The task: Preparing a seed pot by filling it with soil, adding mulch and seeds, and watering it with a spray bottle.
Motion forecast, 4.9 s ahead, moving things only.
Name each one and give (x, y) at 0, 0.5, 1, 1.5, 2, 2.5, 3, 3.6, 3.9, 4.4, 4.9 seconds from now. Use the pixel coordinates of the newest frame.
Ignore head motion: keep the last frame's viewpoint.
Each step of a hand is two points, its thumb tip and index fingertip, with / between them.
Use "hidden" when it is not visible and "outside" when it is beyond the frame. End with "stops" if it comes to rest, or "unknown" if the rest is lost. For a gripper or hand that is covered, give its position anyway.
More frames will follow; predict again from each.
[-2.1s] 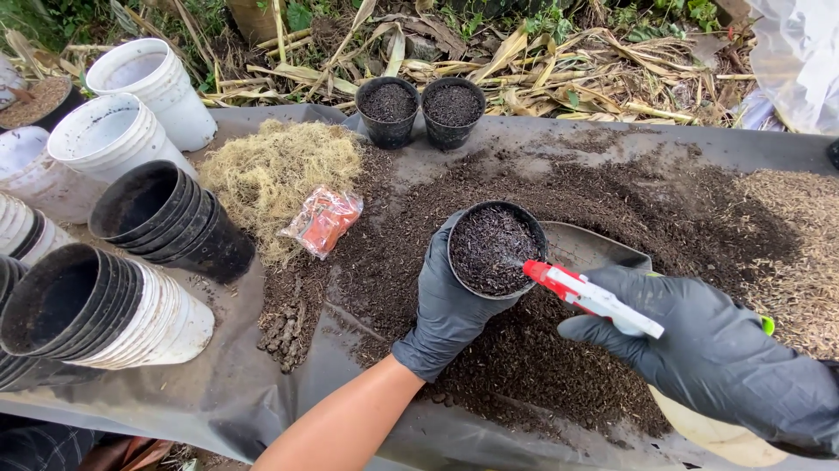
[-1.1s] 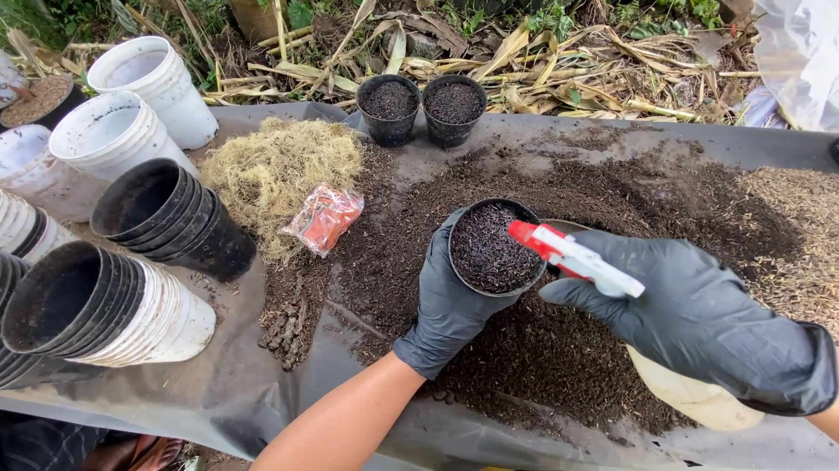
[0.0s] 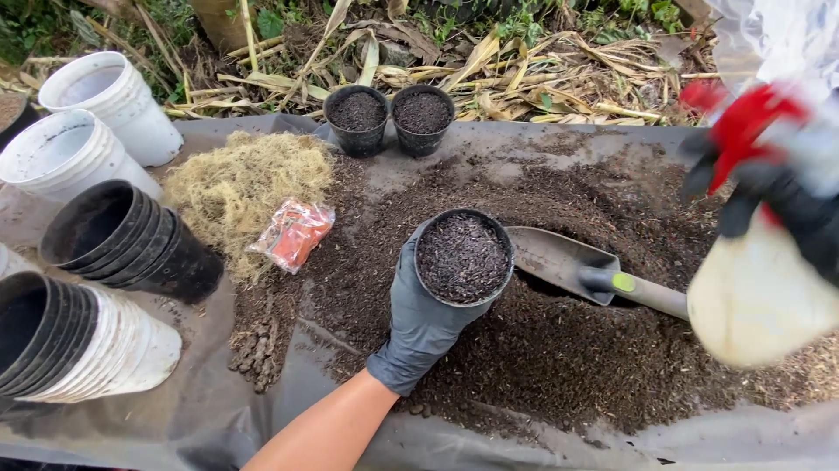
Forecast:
small black pot filled with soil: (463, 258) (461, 261) (461, 260) (462, 261) (444, 251) (417, 236) (392, 235) (441, 241) (487, 128) (477, 125) (478, 124)
white spray bottle with red trigger: (760, 242) (692, 128) (691, 151) stops
left hand: (495, 294)/(438, 226) (414, 254)/(431, 228) (465, 284)/(438, 227) (459, 279)/(432, 228) (486, 281)/(427, 222) (454, 257)/(386, 208) (436, 258)/(358, 209) (471, 285)/(409, 213) (433, 267)/(380, 215) (409, 268)/(375, 217) (413, 271)/(380, 221)
right hand: (720, 147)/(687, 139) (714, 49)/(691, 42) (682, 100)/(679, 105) (577, 262)/(615, 155) (455, 247)/(445, 151) (458, 178)/(443, 159) (472, 198)/(440, 204) (432, 295)/(447, 150) (469, 178)/(487, 85) (466, 150)/(491, 103) (461, 152)/(486, 100)

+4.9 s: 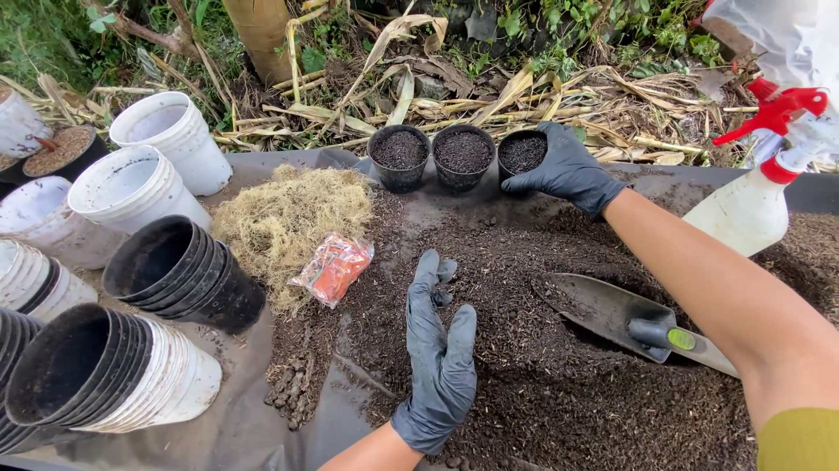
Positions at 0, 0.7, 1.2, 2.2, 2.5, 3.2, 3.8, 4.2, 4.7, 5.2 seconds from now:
metal garden trowel with grey and green handle: (652, 331) (652, 331) (652, 331) (749, 368) (704, 418) outside (693, 362) outside (788, 350) (734, 283)
pile of dark potting soil: (564, 347) (564, 347) (564, 347) (592, 361) (576, 341) (571, 337) (582, 353) (580, 345) (586, 353) (566, 345)
left hand: (463, 311)/(429, 257) (463, 311)/(428, 255) (472, 302)/(452, 264) (471, 424)/(397, 342) (458, 389)/(421, 327) (427, 380)/(398, 335) (480, 341)/(467, 291) (444, 375)/(427, 329) (468, 339)/(418, 291) (465, 229)/(448, 213)
right hand: (504, 186)/(530, 135) (508, 187)/(537, 136) (609, 262)/(609, 213) (777, 403)/(776, 340) (747, 428)/(737, 388) outside (722, 383)/(731, 344) outside (795, 396)/(822, 365) (732, 311)/(741, 289)

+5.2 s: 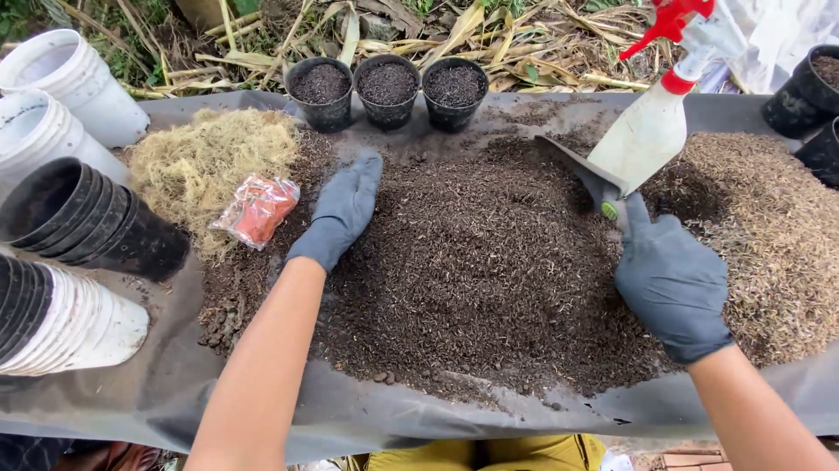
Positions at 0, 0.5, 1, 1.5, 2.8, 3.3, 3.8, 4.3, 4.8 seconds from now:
metal garden trowel with grey and green handle: (606, 186) (573, 170) (584, 240) (635, 257) (514, 302) (433, 312) (564, 374) (571, 237) (612, 228)
pile of dark potting soil: (485, 268) (495, 269) (499, 271) (490, 263) (484, 249) (481, 250) (486, 254) (477, 261) (480, 265)
left hand: (381, 162)/(372, 150) (431, 159)/(421, 128) (427, 246)/(424, 203) (386, 199)/(387, 166) (352, 189)/(384, 173) (341, 175)/(385, 181) (348, 196)/(390, 183) (368, 196)/(393, 178) (423, 252)/(429, 207)
right hand: (621, 219)/(633, 200) (636, 221)/(612, 175) (688, 260)/(620, 226) (706, 304)/(676, 257) (575, 328)/(567, 300) (492, 337)/(490, 301) (633, 399)/(615, 365) (616, 261)/(616, 237) (645, 269)/(653, 231)

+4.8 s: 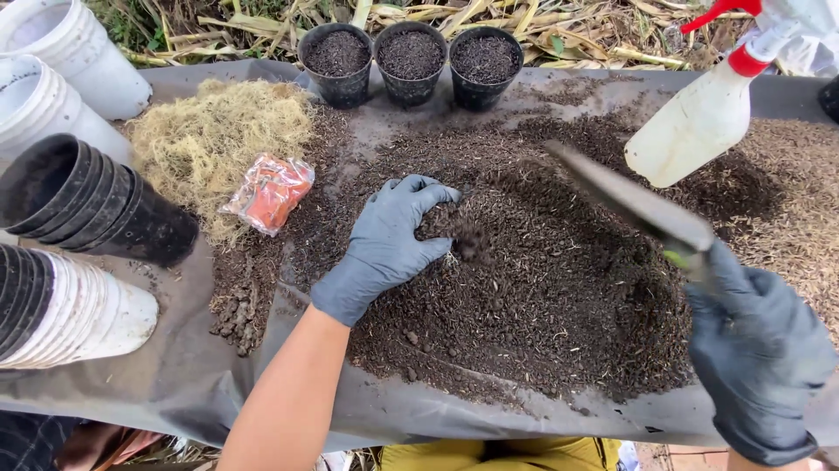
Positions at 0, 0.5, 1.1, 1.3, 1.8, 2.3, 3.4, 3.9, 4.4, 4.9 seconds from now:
metal garden trowel with grey and green handle: (669, 229) (685, 234) (696, 238) stops
pile of dark potting soil: (511, 262) (518, 261) (521, 269) (521, 267) (522, 268) (530, 269) (524, 256) (520, 270) (521, 273) (518, 277)
left hand: (449, 244)/(457, 196) (446, 296)/(416, 153) (478, 214)/(487, 169) (484, 169)/(486, 140) (489, 239)/(481, 134) (509, 179)/(499, 109) (481, 177)/(463, 140) (446, 199)/(451, 171) (467, 249)/(449, 176) (431, 197)/(438, 169)
right hand: (691, 271)/(705, 231) (647, 295)/(698, 213) (547, 221)/(510, 197) (532, 182)/(507, 169) (480, 217)/(483, 147) (501, 177)/(500, 130) (485, 178)/(481, 128) (470, 272)/(443, 196) (571, 225)/(537, 202) (513, 189)/(505, 168)

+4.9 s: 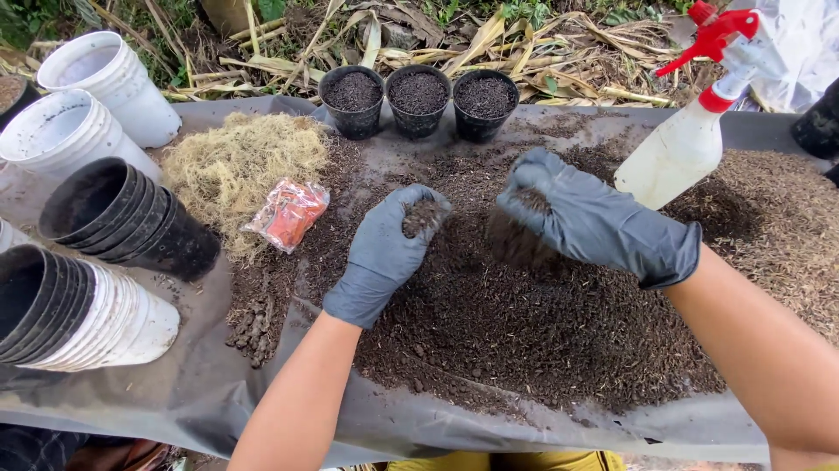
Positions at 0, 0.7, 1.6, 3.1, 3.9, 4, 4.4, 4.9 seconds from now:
left hand: (438, 217)/(444, 193) (389, 178)/(397, 174) (354, 164)/(380, 165) (489, 258)/(483, 194) (449, 237)/(457, 204) (457, 240)/(461, 200) (489, 298)/(495, 214) (423, 233)/(433, 204)
right hand: (511, 209)/(504, 191) (456, 220)/(446, 215) (424, 262)/(414, 222) (482, 258)/(476, 213) (555, 210)/(543, 200) (569, 225)/(536, 208) (531, 308)/(507, 274) (550, 220)/(519, 190)

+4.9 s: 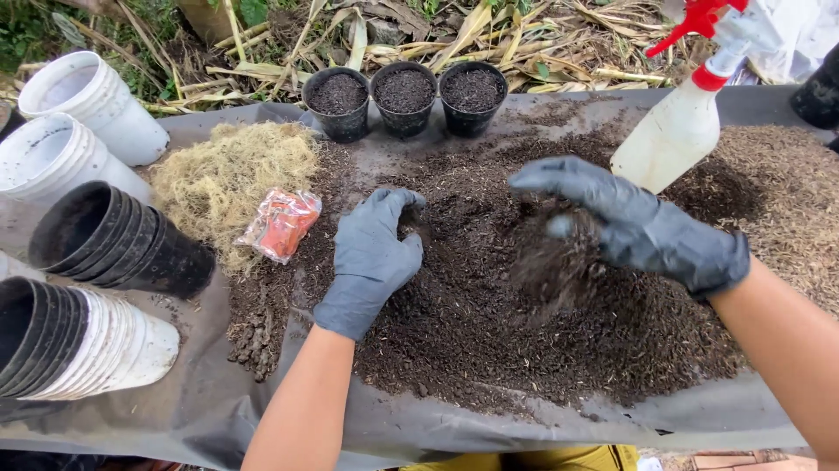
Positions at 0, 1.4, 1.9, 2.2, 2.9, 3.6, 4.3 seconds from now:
pile of dark potting soil: (511, 281) (512, 280) (509, 279) (515, 283) (518, 277) (522, 280) (535, 276)
left hand: (414, 236)/(422, 206) (418, 241)/(437, 213) (439, 221)/(439, 212) (472, 282)/(469, 201) (437, 221)/(430, 208) (444, 239)/(459, 214) (455, 238)/(445, 199)
right hand: (538, 219)/(505, 188) (574, 223)/(529, 198) (531, 227)/(526, 212) (547, 276)/(547, 188) (512, 196)/(517, 176) (567, 188)/(543, 175) (705, 265)/(717, 247)

